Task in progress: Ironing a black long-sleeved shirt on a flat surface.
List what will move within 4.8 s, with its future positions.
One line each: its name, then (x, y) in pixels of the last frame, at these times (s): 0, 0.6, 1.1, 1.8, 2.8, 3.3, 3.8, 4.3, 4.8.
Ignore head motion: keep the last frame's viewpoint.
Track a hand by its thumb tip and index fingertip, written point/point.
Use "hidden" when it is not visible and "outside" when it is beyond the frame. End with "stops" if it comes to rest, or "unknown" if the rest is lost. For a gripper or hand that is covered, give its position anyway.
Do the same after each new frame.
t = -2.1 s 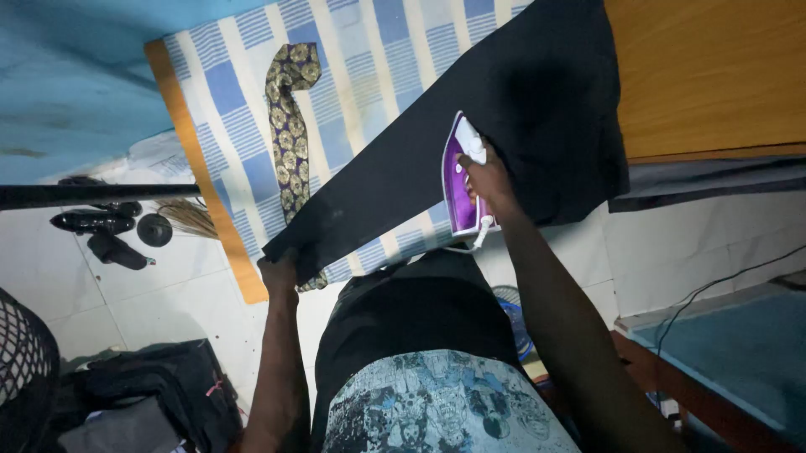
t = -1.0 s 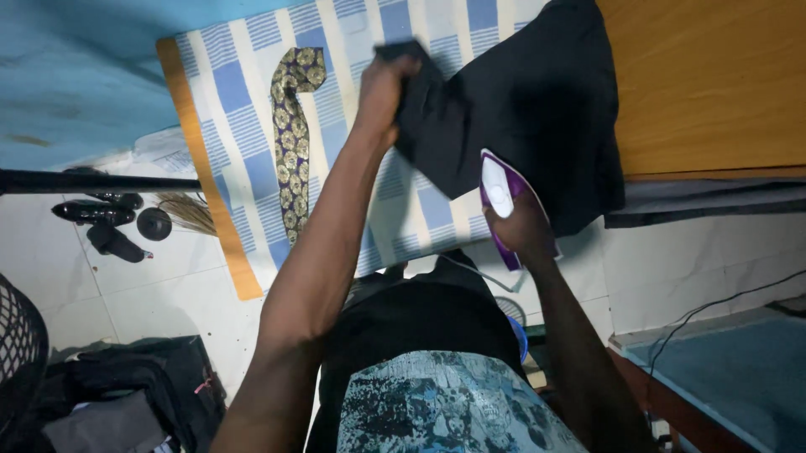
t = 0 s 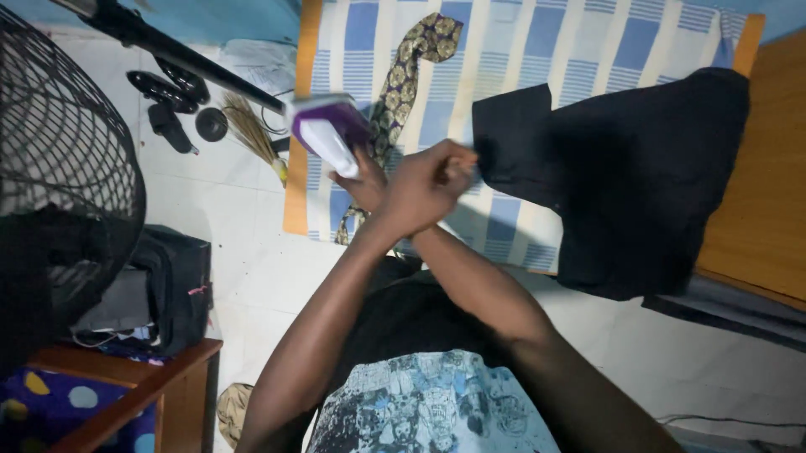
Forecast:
purple and white iron: (331, 132) (369, 97) stops
black garment: (617, 176) (617, 176) (621, 152) (635, 155) (630, 206) (610, 256) (601, 160) (576, 172) (590, 178)
left hand: (464, 171)/(470, 157) (477, 160)/(480, 145) (538, 147)/(543, 103) (506, 105)/(508, 92) (298, 254)/(293, 246) (299, 263)/(292, 257) (327, 231)/(324, 227) (313, 263)/(311, 261) (371, 243)/(358, 234)
right hand: (319, 175)/(334, 141) (407, 182)/(407, 156) (692, 82)/(691, 72) (698, 101)/(717, 89) unknown

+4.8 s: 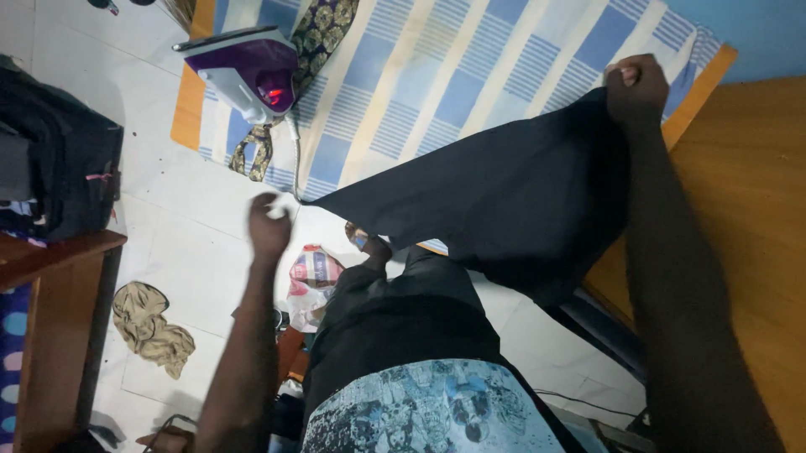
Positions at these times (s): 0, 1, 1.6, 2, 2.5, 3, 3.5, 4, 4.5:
purple and white iron: (246, 73) (246, 73) (246, 73) (246, 73) (246, 73) (246, 73) (285, 70) (496, 187) (532, 200)
black garment: (516, 195) (504, 220) (490, 235) (492, 236) (495, 229) (512, 223) (528, 208) (544, 216) (553, 204)
left hand: (286, 209)/(272, 196) (341, 197)/(345, 191) (339, 213)/(327, 205) (335, 203)/(319, 200) (322, 214)/(314, 203) (324, 221)/(309, 212) (300, 211)/(272, 188) (342, 222)/(339, 215) (470, 155)/(465, 142)
right hand: (616, 70)/(622, 69) (408, 263)/(404, 252) (382, 267)/(385, 254) (396, 261)/(397, 255) (412, 256)/(404, 259) (313, 163)/(337, 130) (284, 97)/(300, 100) (502, 172)/(498, 175) (524, 195)/(520, 204)

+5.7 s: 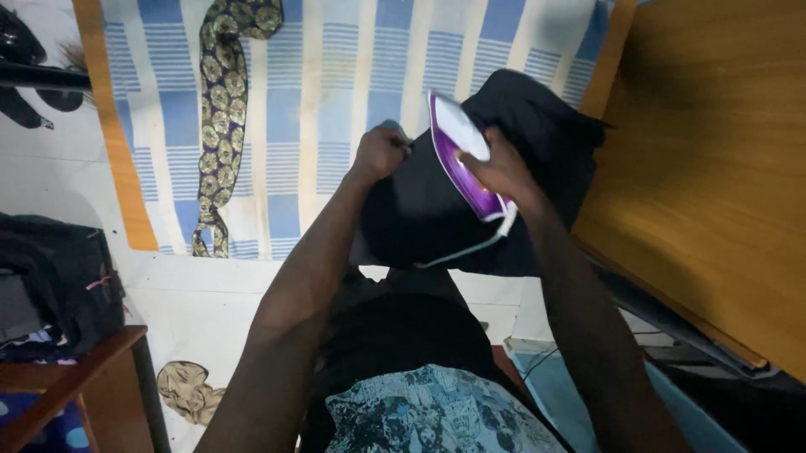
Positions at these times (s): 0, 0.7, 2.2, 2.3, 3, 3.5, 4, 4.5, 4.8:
purple and white iron: (466, 156) (443, 166) (478, 155) (464, 165) (407, 200) (441, 172) (227, 242) outside (85, 197)
black garment: (491, 189) (494, 180) (489, 206) (489, 206) (485, 182) (480, 194) (474, 173) (430, 198) (418, 192)
left hand: (408, 152)/(405, 145) (396, 145)/(392, 136) (409, 193)/(415, 150) (408, 204)/(402, 160) (363, 197)/(364, 192) (352, 226)/(349, 215) (362, 281)/(375, 262) (276, 254)/(278, 248) (267, 242)/(258, 218)
right hand: (458, 150)/(477, 138) (429, 151)/(446, 110) (465, 130)/(480, 107) (453, 137)/(470, 112) (401, 176)/(415, 135) (449, 126)/(462, 126) (266, 193)/(272, 148) (103, 186)/(89, 134) (182, 199)/(191, 173)

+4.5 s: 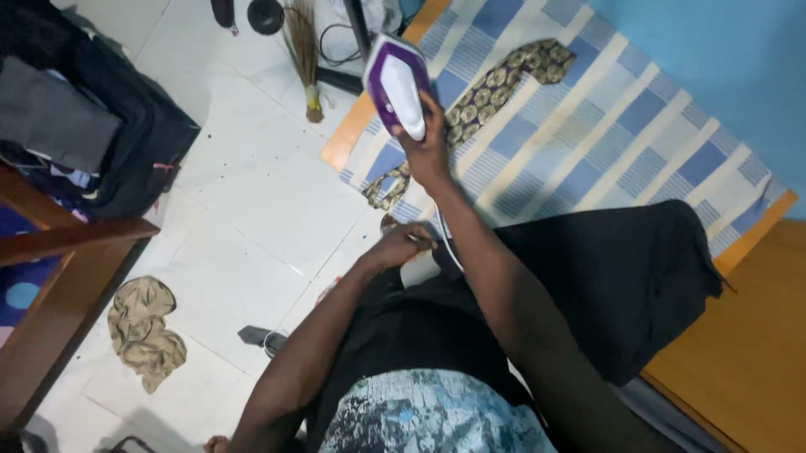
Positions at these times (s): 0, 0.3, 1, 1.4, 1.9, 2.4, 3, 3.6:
purple and white iron: (398, 86) (409, 128) (430, 134) stops
black garment: (604, 283) (597, 273) (597, 277) (575, 282) (567, 302) (568, 395) (580, 440) (529, 421)
left hand: (433, 247)/(430, 244) (436, 234)/(429, 213) (418, 251)/(405, 245) (401, 237)/(388, 235) (384, 238)/(367, 236) (520, 423)/(535, 405) outside outside
right hand: (394, 125)/(421, 91) (401, 165)/(415, 152) (534, 235)/(539, 222) (655, 213)/(671, 211) (642, 300)/(646, 305) (546, 436)/(557, 442) (554, 397)/(545, 383) (520, 359)/(514, 351)

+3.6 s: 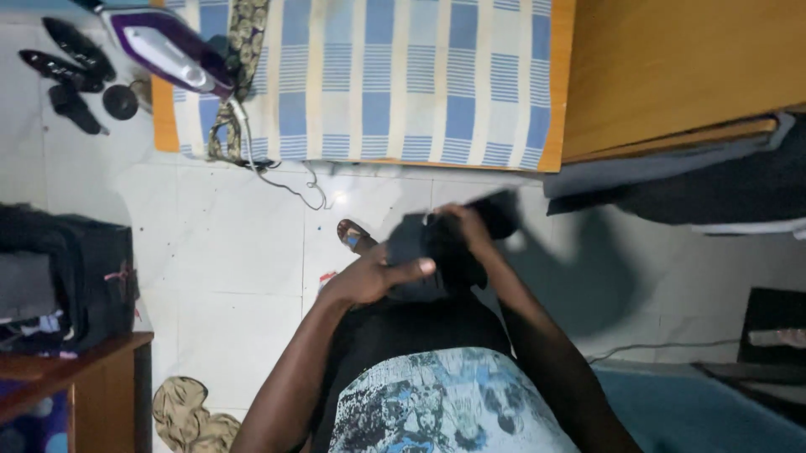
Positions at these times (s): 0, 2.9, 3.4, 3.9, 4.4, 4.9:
black garment: (447, 245) (214, 61) outside outside outside outside
left hand: (429, 271)/(426, 261) (171, 225)/(147, 207) (246, 175)/(237, 173) (273, 105)/(269, 104) (281, 100)/(274, 105) (254, 97)/(240, 100)

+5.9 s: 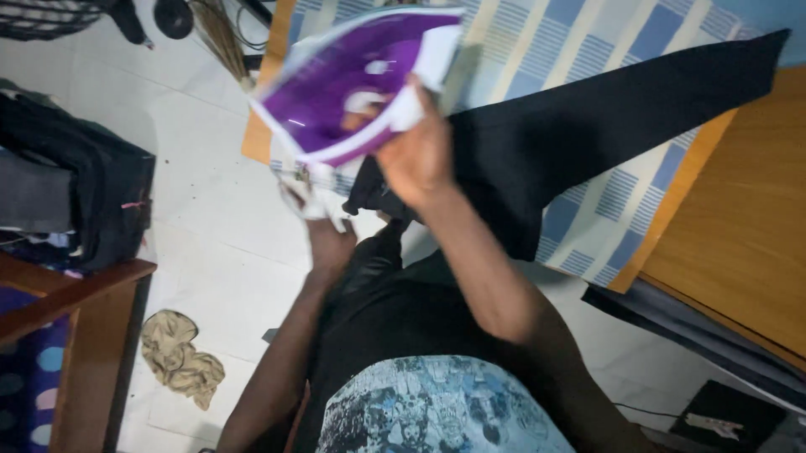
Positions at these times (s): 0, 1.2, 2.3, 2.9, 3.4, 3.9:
purple and white iron: (356, 86) (466, 190) (509, 164) (491, 160) (478, 169) (465, 158)
black garment: (535, 151) (499, 149) (485, 147) (483, 138) (490, 132) (503, 141)
left hand: (349, 217)/(316, 185) (340, 160)/(332, 146) (359, 162)/(337, 158) (344, 145)/(346, 146) (351, 128)/(344, 129) (375, 204)/(364, 203)
right hand: (416, 92)/(386, 85) (453, 198)/(470, 192) (496, 160)/(506, 144) (477, 173)/(496, 148) (461, 183)/(478, 154) (448, 175)/(462, 145)

